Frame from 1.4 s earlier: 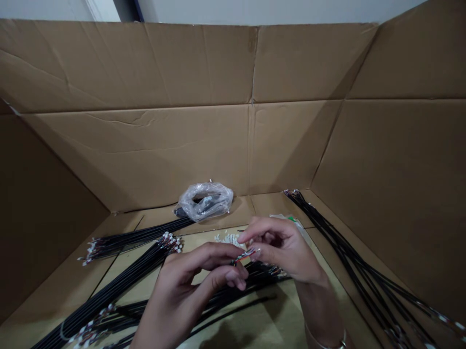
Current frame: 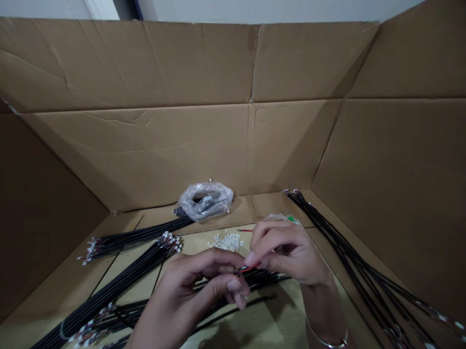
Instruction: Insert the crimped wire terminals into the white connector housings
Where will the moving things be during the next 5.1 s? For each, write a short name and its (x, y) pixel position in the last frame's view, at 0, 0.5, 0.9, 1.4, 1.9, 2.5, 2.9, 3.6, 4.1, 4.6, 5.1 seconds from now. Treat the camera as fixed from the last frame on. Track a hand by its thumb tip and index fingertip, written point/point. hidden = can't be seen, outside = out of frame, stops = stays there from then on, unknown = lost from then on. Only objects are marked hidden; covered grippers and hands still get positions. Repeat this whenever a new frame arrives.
black cable with colored wires: (237, 271) (239, 276) (236, 273) (235, 270) (229, 261) (230, 259) (231, 258) (232, 258) (231, 260) (236, 265) (239, 264)
left hand: (246, 271)/(256, 277) (247, 275)/(256, 271) (242, 270)/(245, 257) (240, 268)/(243, 246) (233, 261)/(246, 253) (233, 261)/(245, 256) (234, 260)/(246, 253) (233, 261)/(245, 254) (233, 263)/(245, 255) (240, 265)/(254, 267) (245, 268)/(255, 266)
right hand: (251, 267)/(243, 272) (255, 266)/(250, 274) (254, 274)/(248, 273) (244, 255)/(245, 254) (230, 244)/(228, 242) (250, 252)/(244, 234) (240, 254)/(243, 249) (238, 249)/(241, 252) (238, 249)/(243, 252) (237, 247)/(241, 247) (230, 243)/(232, 243)

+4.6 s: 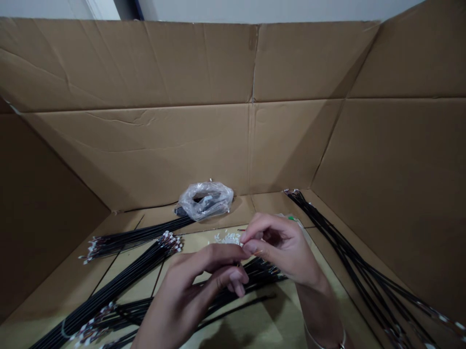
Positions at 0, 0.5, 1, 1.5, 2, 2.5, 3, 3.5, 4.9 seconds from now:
black cable with colored wires: (236, 264) (239, 263) (233, 260) (229, 259) (227, 251) (224, 252) (219, 246) stops
left hand: (240, 263)/(254, 265) (246, 266)/(255, 265) (234, 260)/(243, 256) (232, 258)/(239, 261) (227, 249)/(237, 247) (233, 251)/(236, 251) (226, 239)/(229, 247) (224, 236)/(223, 252) (226, 234)/(224, 253)
right hand: (237, 246)/(242, 245) (230, 242)/(232, 242) (237, 247)/(231, 244) (241, 243)/(236, 245) (245, 239)/(246, 236) (239, 237)/(240, 245) (242, 234)/(246, 231) (242, 235)/(233, 229) (229, 243)/(231, 234)

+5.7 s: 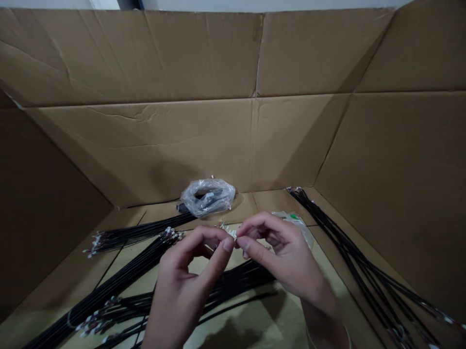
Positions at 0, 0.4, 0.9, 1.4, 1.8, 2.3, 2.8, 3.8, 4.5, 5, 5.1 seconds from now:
black cable with colored wires: (222, 248) (225, 246) (234, 250) (236, 251) (232, 253) (225, 251) (223, 251) (212, 252) (205, 251) stops
left hand: (233, 237)/(233, 251) (234, 236)/(233, 231) (223, 244)/(230, 225) (242, 250)/(246, 252) (240, 250)/(239, 263) (232, 246)/(232, 261) (231, 240)/(230, 259) (239, 236)/(230, 240) (218, 240)/(224, 257) (219, 243)/(224, 257) (220, 243)/(225, 258)
right hand: (235, 241)/(237, 240) (239, 240)/(240, 242) (241, 240)/(242, 241) (244, 245)/(243, 246) (242, 249)/(244, 251) (240, 247)/(241, 246) (242, 243)/(242, 240) (235, 241)/(244, 239) (230, 248)/(237, 240) (228, 252)/(236, 242) (226, 252)/(235, 242)

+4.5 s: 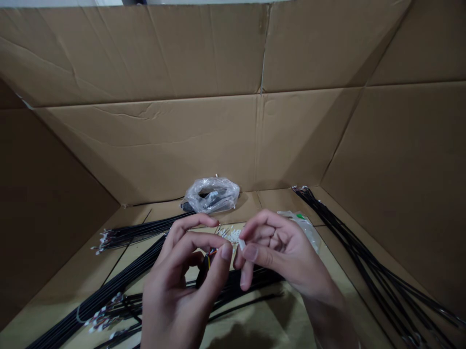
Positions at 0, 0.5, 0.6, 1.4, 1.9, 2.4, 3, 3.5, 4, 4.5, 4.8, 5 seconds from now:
right hand: (237, 251)/(244, 242) (234, 255)/(243, 244) (233, 254)/(242, 244) (228, 255)/(236, 243) (229, 256)/(236, 242) (229, 258)/(235, 242) (230, 255)/(233, 243) (228, 259)/(238, 243) (229, 260)/(238, 245) (231, 259)/(238, 246) (229, 260)/(237, 245) (228, 262)/(236, 246)

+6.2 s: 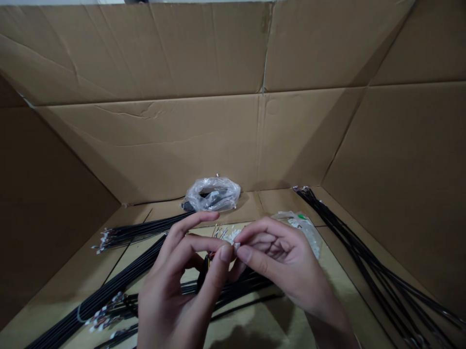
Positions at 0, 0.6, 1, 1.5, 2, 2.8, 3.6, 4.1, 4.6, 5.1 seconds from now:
black cable with colored wires: (209, 257) (210, 257) (210, 257) (210, 256) (208, 257) (206, 258) (206, 258) (206, 258) (208, 258) (218, 254)
white connector housing: (237, 246) (236, 246) (236, 246) (238, 244) (236, 247) (234, 247) (234, 247) (234, 248) (235, 248) (244, 239)
left hand: (225, 242)/(233, 256) (222, 245)/(233, 259) (221, 248)/(232, 262) (221, 245)/(233, 256) (220, 245)/(232, 258) (221, 246)/(231, 259) (221, 245)/(231, 259) (221, 246)/(231, 259) (220, 244)/(231, 258) (200, 242)/(225, 243)
right hand: (225, 265)/(236, 246) (230, 249)/(237, 246) (230, 252)/(237, 250) (234, 247)/(243, 246) (230, 253)/(240, 252) (231, 251)/(239, 252) (230, 252)/(237, 257) (231, 253)/(237, 257) (232, 253)/(238, 250) (240, 242)/(244, 239)

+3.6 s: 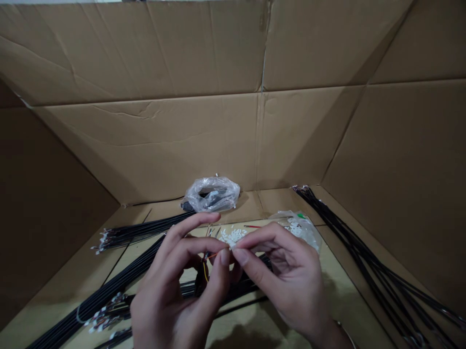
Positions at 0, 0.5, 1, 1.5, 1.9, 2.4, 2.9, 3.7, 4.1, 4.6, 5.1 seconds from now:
black cable with colored wires: (205, 259) (205, 259) (206, 258) (216, 255) (223, 249) (223, 247) (223, 248) (233, 253) (232, 253) (232, 252) (229, 251)
white connector housing: (232, 247) (232, 248) (234, 249) (243, 239) (249, 233) (251, 232) (252, 236) (262, 247) (262, 248) (262, 246) (259, 243)
left hand: (220, 245)/(230, 259) (220, 246)/(230, 260) (219, 244)/(229, 258) (198, 242)/(223, 243) (214, 243)/(219, 239) (212, 244)/(218, 241) (213, 245)/(217, 239) (223, 250)/(230, 247) (222, 251)/(228, 248) (222, 253)/(227, 245) (221, 248)/(225, 244)
right hand: (228, 252)/(235, 257) (229, 254)/(236, 258) (230, 253)/(236, 251) (239, 242)/(242, 239) (246, 232)/(250, 231) (246, 232)/(250, 229) (252, 229)/(251, 227) (243, 223)/(243, 228) (242, 223)/(246, 231) (244, 222)/(246, 231) (245, 221)/(244, 231)

